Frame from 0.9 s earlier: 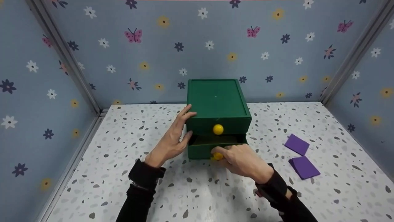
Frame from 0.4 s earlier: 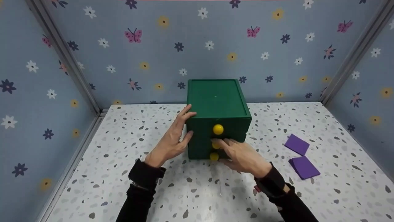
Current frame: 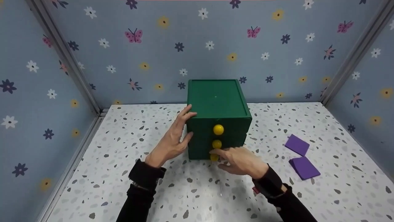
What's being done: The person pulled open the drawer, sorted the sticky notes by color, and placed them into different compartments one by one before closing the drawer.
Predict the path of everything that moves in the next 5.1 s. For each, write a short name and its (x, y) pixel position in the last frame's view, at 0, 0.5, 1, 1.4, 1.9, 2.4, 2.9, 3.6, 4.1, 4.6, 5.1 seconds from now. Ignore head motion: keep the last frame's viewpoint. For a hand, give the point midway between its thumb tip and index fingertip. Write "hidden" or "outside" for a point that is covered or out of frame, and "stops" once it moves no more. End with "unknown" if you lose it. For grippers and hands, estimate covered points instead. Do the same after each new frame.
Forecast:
green drawer with yellow knob: (212, 154) (212, 155) (213, 158) (214, 163) (215, 168) (216, 171) stops
purple sticky note pad: (297, 145) (297, 145) (297, 145) (297, 145) (297, 145) (297, 145) (297, 145) (297, 145) (291, 144) stops
right hand: (210, 158) (210, 161) (210, 167) (210, 173) (211, 182) (210, 187) (241, 160) (276, 127) (282, 138) (284, 141) (281, 139)

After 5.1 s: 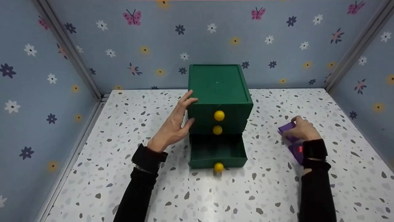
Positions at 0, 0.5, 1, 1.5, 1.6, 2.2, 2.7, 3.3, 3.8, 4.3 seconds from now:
purple sticky note pad: (289, 131) (286, 124) (279, 121) (264, 128) (259, 131) (229, 144) (222, 148) (221, 151) stops
right hand: (281, 125) (279, 119) (272, 117) (258, 126) (253, 130) (225, 144) (218, 149) (216, 147) (238, 135) (287, 136)

